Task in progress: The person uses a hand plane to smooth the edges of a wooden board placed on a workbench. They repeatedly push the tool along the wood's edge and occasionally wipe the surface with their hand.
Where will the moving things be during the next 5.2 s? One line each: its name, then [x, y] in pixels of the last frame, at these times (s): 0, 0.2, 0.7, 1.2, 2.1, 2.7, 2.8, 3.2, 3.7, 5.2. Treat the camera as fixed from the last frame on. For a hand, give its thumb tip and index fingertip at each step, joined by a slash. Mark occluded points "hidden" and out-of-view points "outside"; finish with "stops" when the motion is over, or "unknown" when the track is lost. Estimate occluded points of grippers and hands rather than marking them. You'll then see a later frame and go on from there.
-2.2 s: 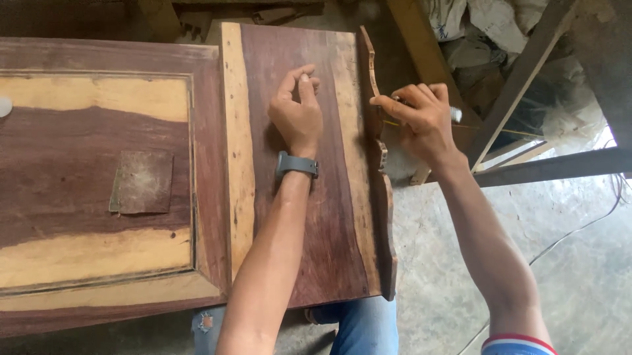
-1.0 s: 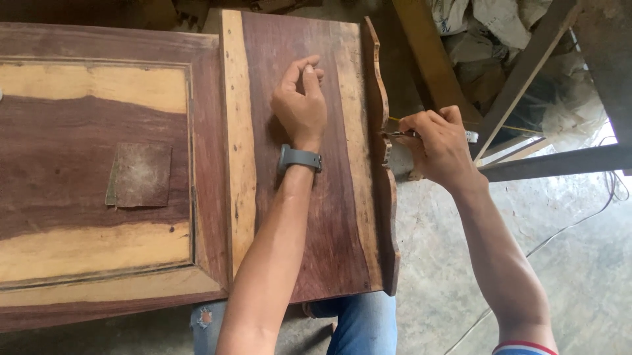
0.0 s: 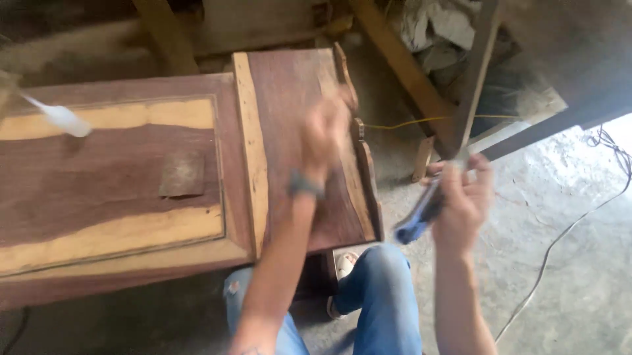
silver utility knife: [431, 202] [406, 205] [324, 95] [316, 69] [315, 79] [313, 80] [318, 79] [320, 79] [325, 89] [319, 73]
left hand: [347, 113]/[351, 97] [400, 247]/[402, 191] [329, 100]/[323, 88] [331, 69]/[328, 59] [335, 79]/[333, 68] [341, 76]/[331, 73] [345, 74]/[334, 70] [346, 76]/[336, 73] [347, 89]/[339, 87] [344, 71]/[334, 66]
right hand: [446, 163]/[463, 156] [415, 183]/[426, 181] [407, 151]/[423, 144] [372, 153]/[375, 143] stops

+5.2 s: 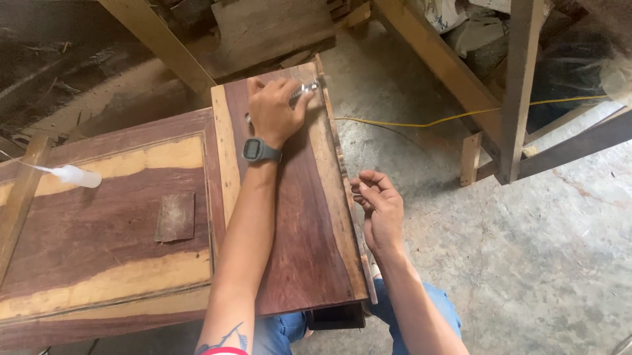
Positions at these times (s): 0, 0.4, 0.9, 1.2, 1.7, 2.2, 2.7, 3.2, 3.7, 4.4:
silver utility knife: [286, 101] [284, 99] [282, 88] [287, 92] [270, 88] [301, 170] [362, 249] [389, 161] [372, 142] [376, 93]
left hand: [316, 93]/[305, 89] [310, 94]/[301, 89] [310, 81]/[298, 80] [316, 88]/[304, 84] [295, 73]/[285, 73] [286, 143]/[291, 154] [332, 236]/[322, 217] [250, 234]/[217, 212] [239, 192]/[209, 183] [234, 168]/[210, 158]
right hand: [361, 184]/[362, 173] [361, 184]/[362, 175] [363, 186]/[362, 177] [363, 187]/[363, 177] [363, 186]/[363, 177] [386, 181]/[366, 170] [362, 249]/[353, 250] [370, 153]/[385, 155] [357, 150]/[366, 144] [368, 104]/[373, 91]

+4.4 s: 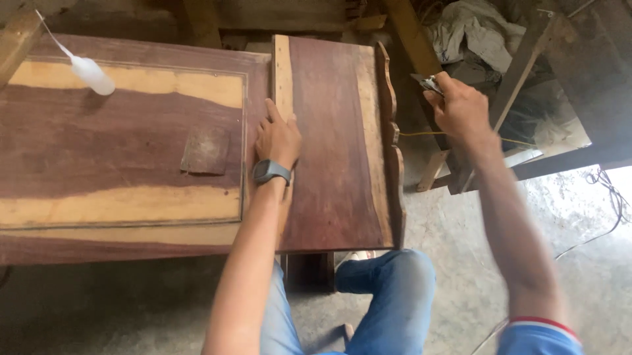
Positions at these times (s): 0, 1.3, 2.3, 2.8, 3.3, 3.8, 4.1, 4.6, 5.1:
silver utility knife: [436, 89] [435, 48] [425, 44] [414, 67] [420, 68] [420, 81] [416, 77] [420, 86] [428, 99]
left hand: [291, 118]/[265, 102] [280, 104]/[266, 81] [279, 105]/[266, 81] [282, 102]/[267, 75] stops
right hand: [427, 96]/[434, 86] [412, 87]/[395, 67] [404, 83]/[415, 78] [405, 75]/[400, 59] [406, 73]/[400, 65] [407, 89]/[401, 76] [406, 84]/[404, 77] [414, 94]/[413, 92] [419, 103]/[416, 97]

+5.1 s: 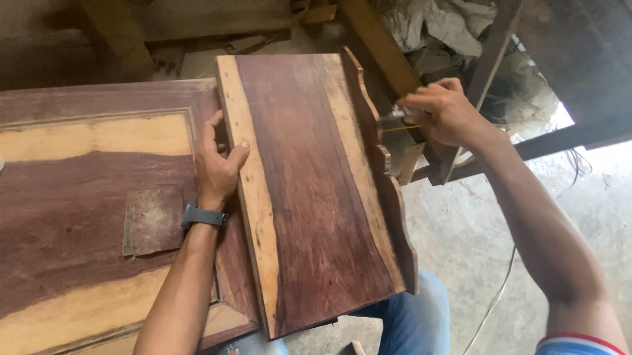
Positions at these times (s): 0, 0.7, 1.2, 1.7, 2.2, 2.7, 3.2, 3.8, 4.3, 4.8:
silver utility knife: [417, 110] [421, 116] [414, 137] [417, 139] [420, 134] [471, 218] [394, 279] [306, 90] [307, 80] [325, 56]
left hand: [247, 142]/[220, 108] [248, 142]/[221, 109] [247, 142]/[222, 109] [245, 140]/[222, 111] [248, 151]/[228, 143] [279, 167]/[255, 144] [384, 309]/[374, 264] [304, 102]/[309, 79] [315, 87]/[320, 72] [340, 59]/[324, 54]
right hand: [407, 116]/[402, 109] [403, 121]/[396, 114] [409, 135]/[393, 130] [413, 135]/[397, 127] [400, 143]/[399, 137] [467, 198]/[449, 195] [393, 309]/[398, 252] [398, 167]/[397, 158] stops

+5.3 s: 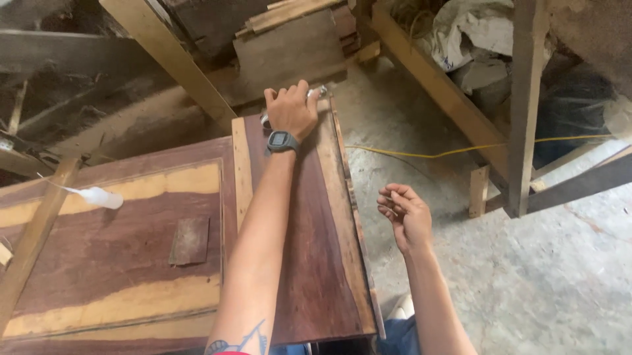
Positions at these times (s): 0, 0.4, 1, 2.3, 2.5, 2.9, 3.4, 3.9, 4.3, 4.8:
silver utility knife: [296, 106] [295, 106] [297, 115] [303, 123] [295, 111] [297, 122] [295, 118] [296, 108] [293, 114] [300, 123]
left hand: [320, 92]/[306, 96] [320, 93]/[308, 99] [319, 103]/[310, 109] [321, 112]/[310, 119] [320, 97]/[308, 104] [322, 112]/[309, 116] [319, 103]/[307, 111] [318, 93]/[311, 106] [316, 99]/[304, 107] [322, 112]/[309, 118]

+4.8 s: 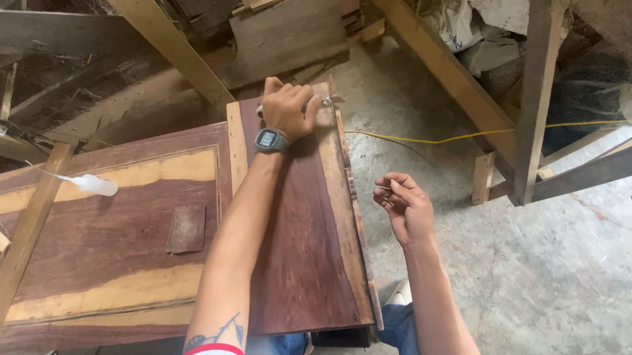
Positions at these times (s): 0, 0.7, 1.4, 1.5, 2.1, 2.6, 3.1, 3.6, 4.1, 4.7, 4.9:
silver utility knife: [298, 106] [368, 155] [404, 169] [394, 158] [360, 80] [366, 87] [364, 70] stops
left hand: [322, 94]/[308, 101] [350, 120]/[362, 122] [337, 142]/[329, 126] [338, 143]/[333, 126] [259, 132]/[263, 122] stops
right hand: [394, 182]/[388, 177] [430, 172]/[399, 167] [407, 171]/[399, 158] [397, 154]/[392, 141] [351, 71]/[334, 45] [355, 69]/[354, 72] [349, 51]/[373, 77] [341, 52]/[362, 78] [344, 60]/[368, 82] [353, 49]/[367, 78] [347, 53]/[364, 80]

